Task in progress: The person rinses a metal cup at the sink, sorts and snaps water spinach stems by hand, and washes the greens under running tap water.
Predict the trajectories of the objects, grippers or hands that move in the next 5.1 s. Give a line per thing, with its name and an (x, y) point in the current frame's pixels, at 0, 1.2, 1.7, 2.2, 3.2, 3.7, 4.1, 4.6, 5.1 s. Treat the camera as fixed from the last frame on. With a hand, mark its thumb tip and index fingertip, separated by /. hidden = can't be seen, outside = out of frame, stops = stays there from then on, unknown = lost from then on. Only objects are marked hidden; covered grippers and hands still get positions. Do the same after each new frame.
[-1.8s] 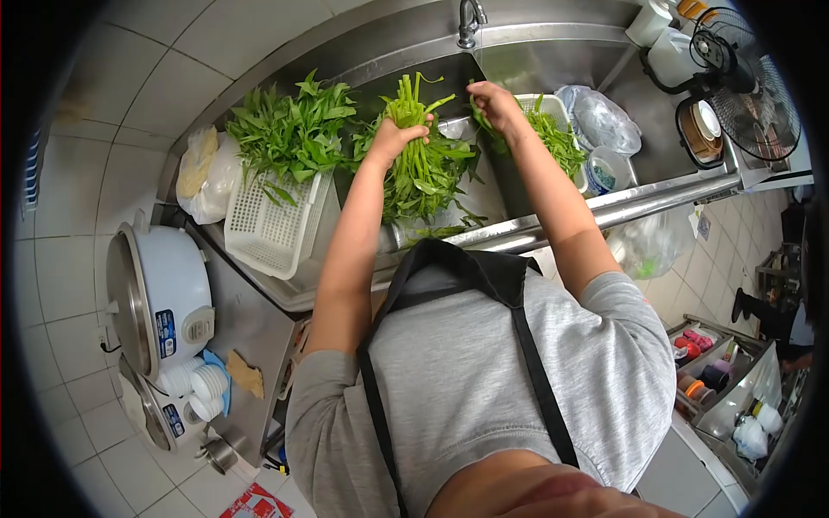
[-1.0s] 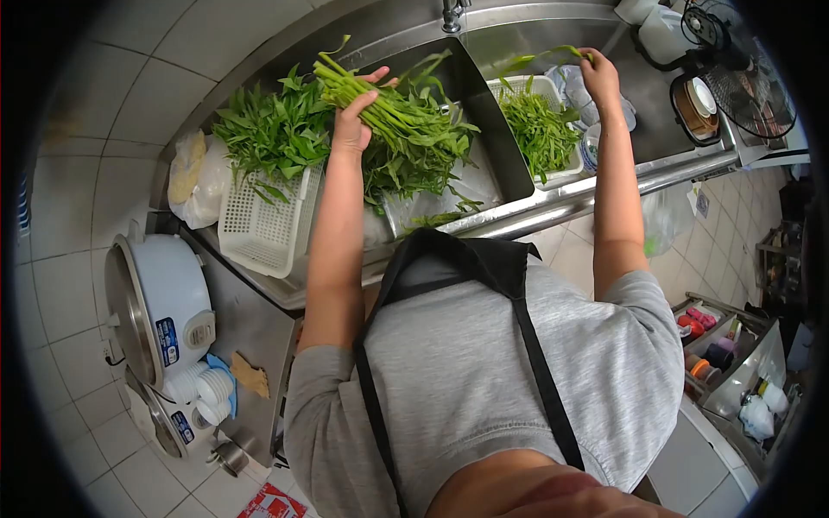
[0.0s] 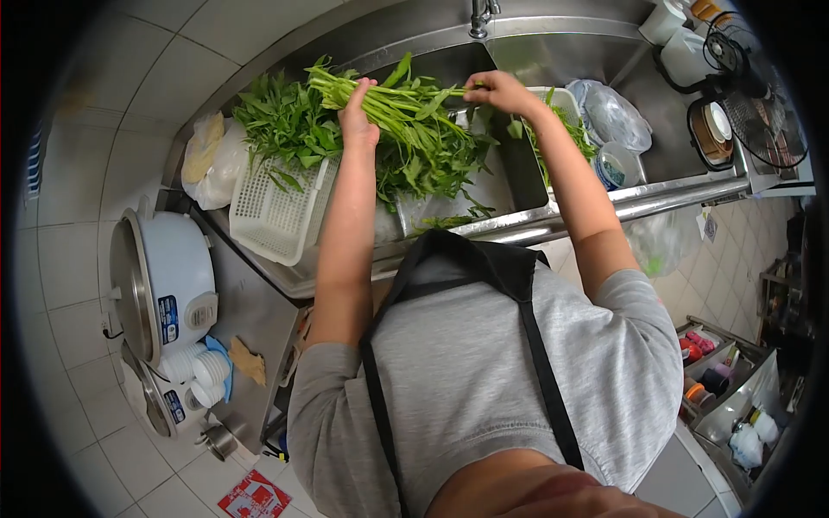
large bunch of water spinach: (399, 114) (406, 117) (418, 117) (409, 122) (427, 126) (407, 116) (428, 109) stops
small handful of water spinach sprigs: (499, 117) (477, 115) (474, 102) (512, 77) (470, 116) (531, 81) (503, 100) (589, 92) (620, 117)
left hand: (365, 78)/(364, 78) (384, 84)/(380, 83) (402, 81)/(394, 81) (380, 86)/(376, 96) (420, 92)/(405, 91) (392, 85)/(382, 85) (410, 68)/(402, 62) (404, 70)/(401, 63) (395, 73)/(393, 67)
right hand: (465, 96)/(466, 89) (441, 99)/(447, 98) (455, 68)/(453, 71) (494, 68)/(491, 70) (457, 83)/(457, 86) (533, 46)/(528, 44) (460, 96)/(461, 81) (570, 66)/(570, 69) (575, 86)/(583, 80)

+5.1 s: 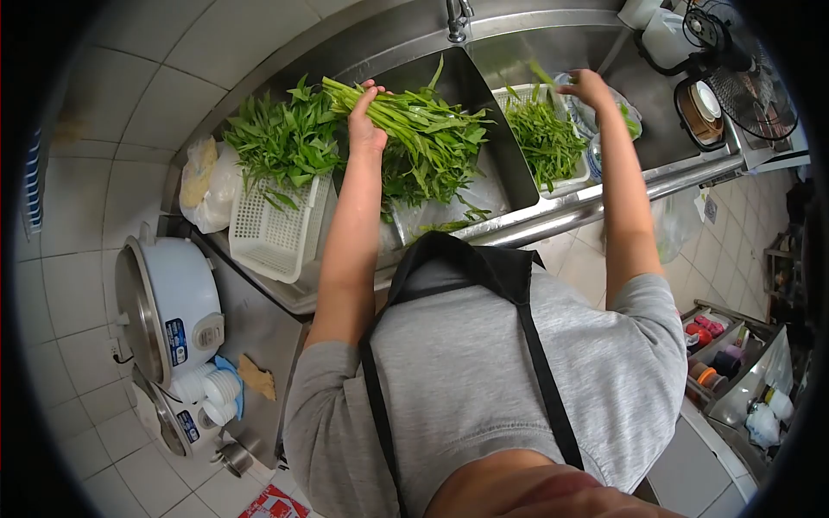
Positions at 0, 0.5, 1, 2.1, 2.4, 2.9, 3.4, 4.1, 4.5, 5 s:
large bunch of water spinach: (404, 122) (395, 127) (404, 132) (415, 128) (418, 130) (415, 123) (400, 133) (391, 126) stops
small handful of water spinach sprigs: (604, 106) (478, 113) (483, 110) (472, 91) (463, 92) (498, 85) (575, 99) (498, 102) (482, 97) (449, 109)
left hand: (374, 87)/(371, 81) (367, 93)/(366, 86) (395, 83)/(392, 79) (413, 82)/(411, 82) (416, 83)/(414, 84) (405, 88)/(403, 81) (368, 117)/(365, 93) (371, 96)/(371, 89) (355, 94)/(360, 90) (351, 99)/(354, 93)
right hand: (555, 81)/(563, 73) (448, 95)/(446, 92) (453, 98)/(453, 96) (448, 81)/(448, 77) (459, 57)/(459, 61) (447, 83)/(446, 72) (534, 84)/(527, 75) (458, 94)/(455, 88) (483, 57)/(477, 59) (430, 87)/(430, 84)

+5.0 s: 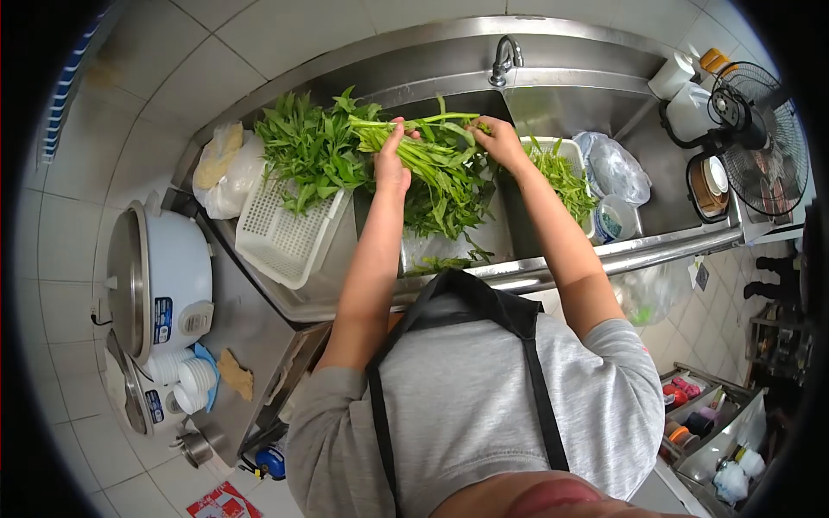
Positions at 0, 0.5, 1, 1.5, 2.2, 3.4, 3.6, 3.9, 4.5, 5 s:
large bunch of water spinach: (425, 158) (418, 164) (426, 163) (435, 171) (440, 174) (397, 171) (401, 179) (387, 201) (416, 199) (439, 188)
small handful of water spinach sprigs: (484, 153) (515, 152) (501, 158) (608, 161) (601, 166) (486, 201) (477, 203) (478, 204) (486, 172) (524, 156)
left hand: (397, 122)/(401, 118) (387, 137)/(392, 132) (419, 130)/(422, 118) (437, 126)/(437, 120) (431, 127)/(436, 119) (397, 145)/(398, 137) (413, 173)/(414, 167) (403, 194)/(403, 190) (433, 181)/(435, 174) (450, 170)/(446, 167)
right hand: (471, 128)/(471, 125) (539, 107)/(530, 106) (479, 142)/(480, 132) (596, 131)/(595, 133) (565, 154)/(569, 144) (484, 186)/(484, 185) (476, 212)/(475, 210) (472, 217)/(473, 213) (471, 174)/(468, 171) (479, 155)/(479, 154)

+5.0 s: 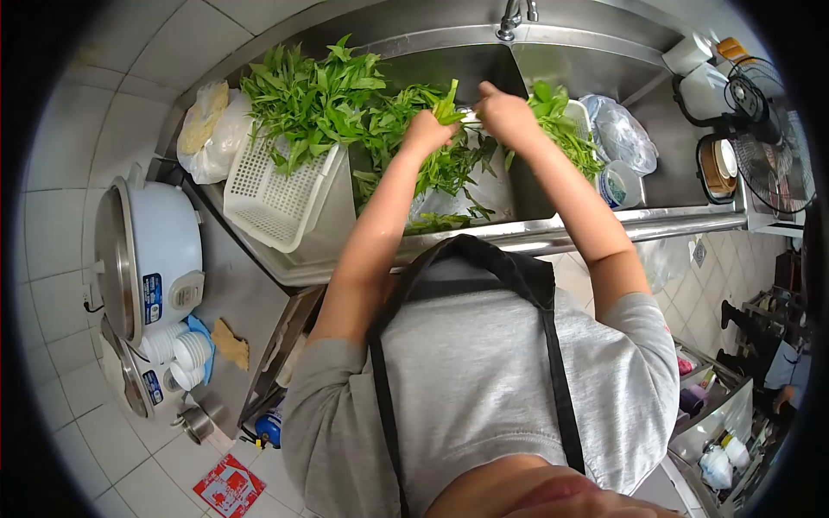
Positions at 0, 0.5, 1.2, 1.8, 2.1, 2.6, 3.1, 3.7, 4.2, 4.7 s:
large bunch of water spinach: (443, 142) (441, 141) (444, 128) (437, 121) (423, 116) (409, 97) (418, 99) (421, 102) (415, 107) (420, 111)
small handful of water spinach sprigs: (538, 114) (495, 145) (550, 119) (626, 131) (631, 104) (581, 102) (531, 125) (510, 126) (527, 112) (582, 125)
left hand: (456, 123)/(451, 121) (456, 108)/(451, 111) (452, 86)/(453, 74) (432, 77)/(430, 71) (413, 70)/(409, 67) (389, 63)/(385, 54) (404, 65)/(399, 56) (418, 65)/(410, 60) (402, 71)/(397, 66) (401, 62)/(397, 54)
right hand: (489, 109)/(488, 108) (469, 104)/(468, 104) (543, 73)/(548, 68) (630, 88)/(626, 86) (617, 70)/(619, 62) (549, 75)/(552, 70) (500, 94)/(498, 91) (489, 94)/(486, 94) (527, 74)/(523, 72) (566, 92)/(571, 85)

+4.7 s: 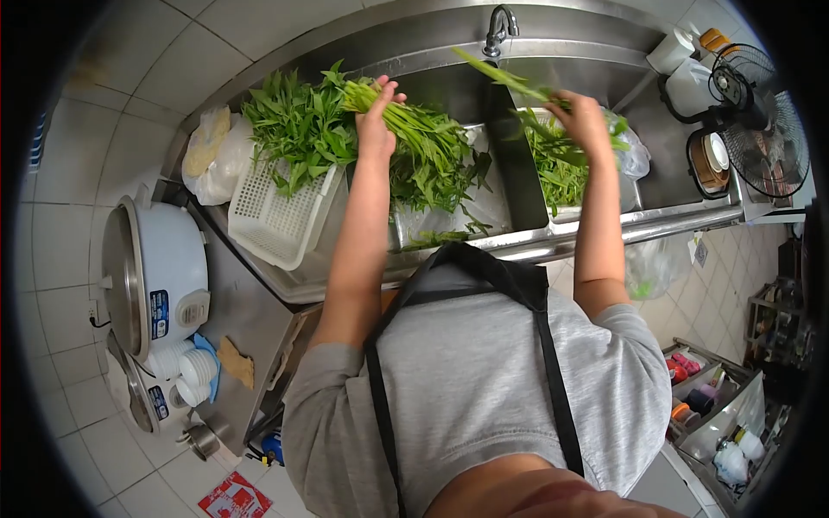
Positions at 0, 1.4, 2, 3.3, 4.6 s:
large bunch of water spinach: (409, 131) (411, 133) (408, 150) (404, 130) (432, 131)
small handful of water spinach sprigs: (565, 132) (510, 154) (505, 130) (503, 128) (508, 145)
left hand: (389, 85)/(386, 78) (381, 88)/(382, 93) (404, 103)/(402, 107) (381, 75)/(386, 76) (432, 78)/(433, 75)
right hand: (546, 102)/(551, 94) (476, 118)/(476, 122) (477, 90)/(479, 93) (467, 99)/(464, 92) (473, 103)/(473, 91)

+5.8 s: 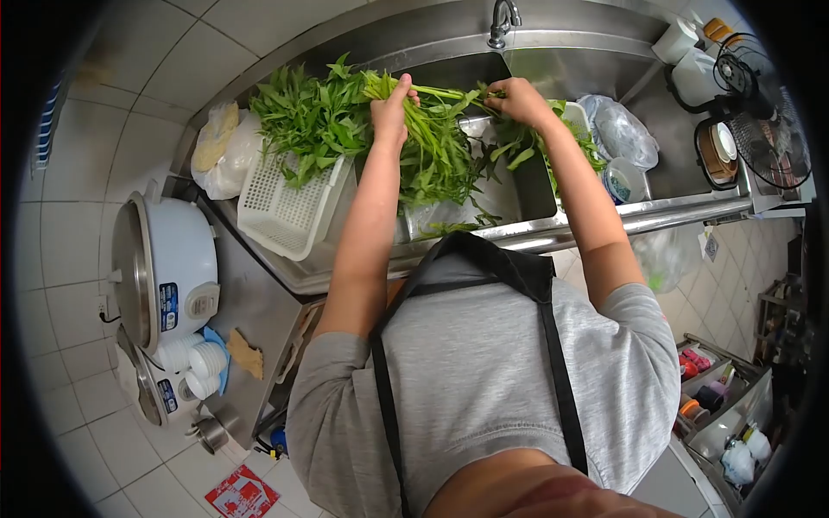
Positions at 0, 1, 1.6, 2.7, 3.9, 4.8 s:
small handful of water spinach sprigs: (516, 137) (496, 133) (545, 85) (542, 150) (516, 129) (494, 132)
left hand: (408, 74)/(406, 79) (413, 73)/(409, 79) (401, 84)/(395, 87) (386, 78)/(389, 76) (395, 81)/(392, 79) (403, 94)/(398, 92)
right hand: (490, 97)/(489, 88) (459, 97)/(458, 92) (575, 56)/(567, 54) (506, 107)/(504, 97) (492, 86)/(490, 80) (462, 95)/(465, 93)

